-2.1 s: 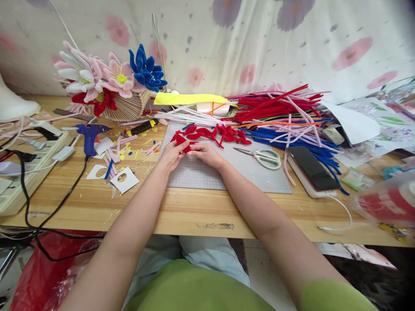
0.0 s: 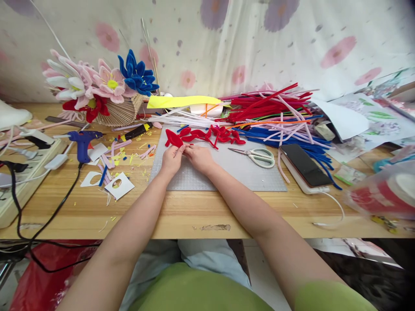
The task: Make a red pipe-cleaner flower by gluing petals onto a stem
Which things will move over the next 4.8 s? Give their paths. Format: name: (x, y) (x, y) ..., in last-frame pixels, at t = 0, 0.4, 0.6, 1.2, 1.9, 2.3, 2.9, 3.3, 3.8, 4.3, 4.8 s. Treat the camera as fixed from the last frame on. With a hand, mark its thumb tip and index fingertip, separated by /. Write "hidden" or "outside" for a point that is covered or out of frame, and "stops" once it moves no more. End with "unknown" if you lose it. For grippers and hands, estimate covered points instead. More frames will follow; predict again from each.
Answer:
large red pipe-cleaner petal: (174, 139) (169, 134) (186, 150) (190, 150) (175, 135) (169, 138) (170, 140) (181, 144) stops
left hand: (186, 146)/(187, 151) (172, 137)/(170, 149) (185, 151)/(177, 161) (192, 152)/(189, 156) (181, 143)/(179, 144) (175, 141)/(173, 144) (182, 151)/(175, 143) (181, 150)/(182, 152) (182, 140)/(180, 140) (165, 137)/(163, 133) (162, 141)/(162, 136)
right hand: (185, 153)/(182, 151) (186, 152)/(187, 155) (187, 141)/(186, 150) (187, 141)/(192, 149) (202, 133)/(204, 135) (207, 146)/(209, 146) (214, 139)/(218, 139) (209, 135)/(210, 141) (211, 134)/(211, 139) (205, 133)/(203, 133) (222, 126)/(221, 126)

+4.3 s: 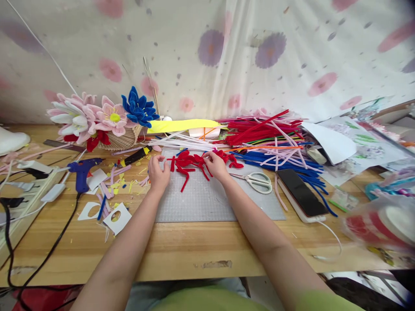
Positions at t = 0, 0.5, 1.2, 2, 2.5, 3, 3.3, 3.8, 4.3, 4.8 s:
left hand: (165, 164)/(164, 161) (162, 166)/(162, 163) (167, 166)/(167, 162) (165, 171)/(167, 169) (156, 168)/(167, 173) (152, 168)/(163, 175) (152, 170)/(161, 176) (152, 167)/(161, 169) (154, 169)/(158, 172) (159, 167)/(162, 173)
right hand: (204, 159)/(202, 158) (220, 149)/(219, 148) (235, 161)/(237, 160) (192, 179)/(191, 181) (187, 181)/(183, 179) (184, 186)/(179, 186) (182, 191)/(178, 191) (188, 179)/(186, 181) (202, 169)/(199, 169) (235, 151)/(231, 150)

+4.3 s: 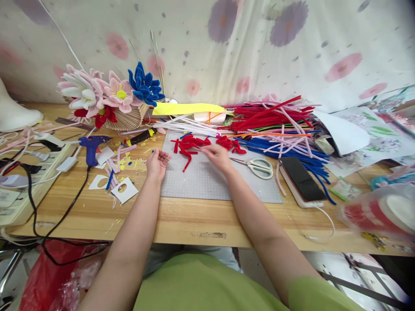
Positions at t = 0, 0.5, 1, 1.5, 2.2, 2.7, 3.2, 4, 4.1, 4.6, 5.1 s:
left hand: (158, 148)/(161, 151) (163, 147)/(166, 151) (165, 146)/(166, 152) (163, 149)/(166, 152) (165, 148)/(166, 150) (180, 154)/(171, 150) (178, 154)/(169, 150) (160, 148)/(157, 149) (159, 147)/(155, 149) (157, 148)/(155, 148) (155, 149)/(154, 150)
right hand: (204, 150)/(202, 151) (239, 136)/(235, 135) (198, 144)/(195, 142) (197, 143)/(194, 142) (174, 162)/(174, 166) (180, 156)/(183, 162) (179, 157)/(183, 162) (179, 165)/(178, 167) (179, 165)/(178, 167) (180, 162)/(179, 165) (178, 166)/(178, 169)

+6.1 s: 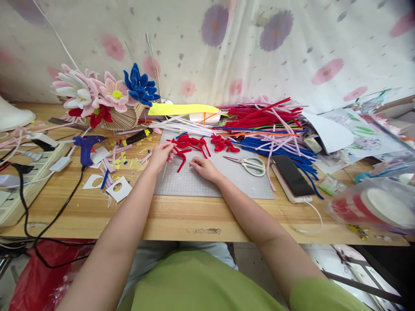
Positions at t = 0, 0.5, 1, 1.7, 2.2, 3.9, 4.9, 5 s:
blue hot glue gun: (86, 145) (86, 145) (138, 145) (209, 146) (233, 138) (226, 141) (212, 151) (211, 151)
thin wire stem: (166, 166) (171, 171) (171, 171) (171, 171) (176, 155) hidden (184, 161) (183, 161)
right hand: (190, 163)/(191, 168) (191, 163)/(192, 167) (191, 163)/(192, 167) (196, 155)/(191, 155) (224, 149)/(221, 145) (218, 151)/(216, 147) (204, 156)/(207, 160) (203, 155)/(207, 160)

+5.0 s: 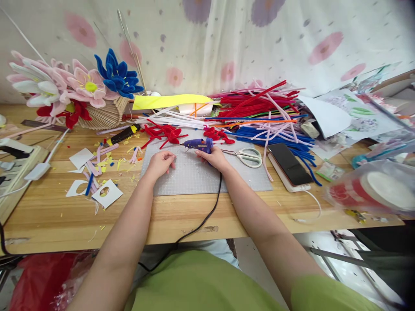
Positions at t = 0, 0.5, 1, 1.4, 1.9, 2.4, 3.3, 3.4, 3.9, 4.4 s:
thin wire stem: (172, 159) (173, 157) (173, 157) (173, 157) (173, 156) (173, 157) (172, 156) (171, 154) (168, 151) (150, 146)
left hand: (175, 157)/(176, 159) (175, 156)/(175, 157) (175, 156)/(175, 158) (175, 156)/(175, 157) (175, 156)/(175, 158) (175, 157)/(175, 158) (176, 156)/(175, 157) (174, 154)/(174, 155) (172, 152)/(172, 153) (155, 142)/(156, 143)

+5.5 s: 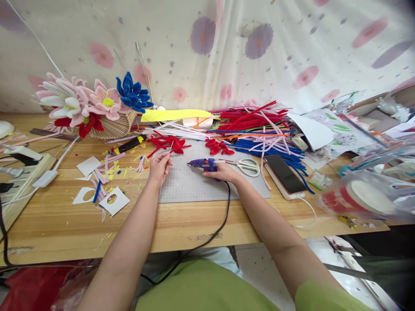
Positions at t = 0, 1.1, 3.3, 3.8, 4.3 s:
right hand: (203, 175)/(206, 172) (218, 144)/(215, 142) (204, 163)/(208, 168) (203, 163)/(210, 170) (203, 164)/(211, 171)

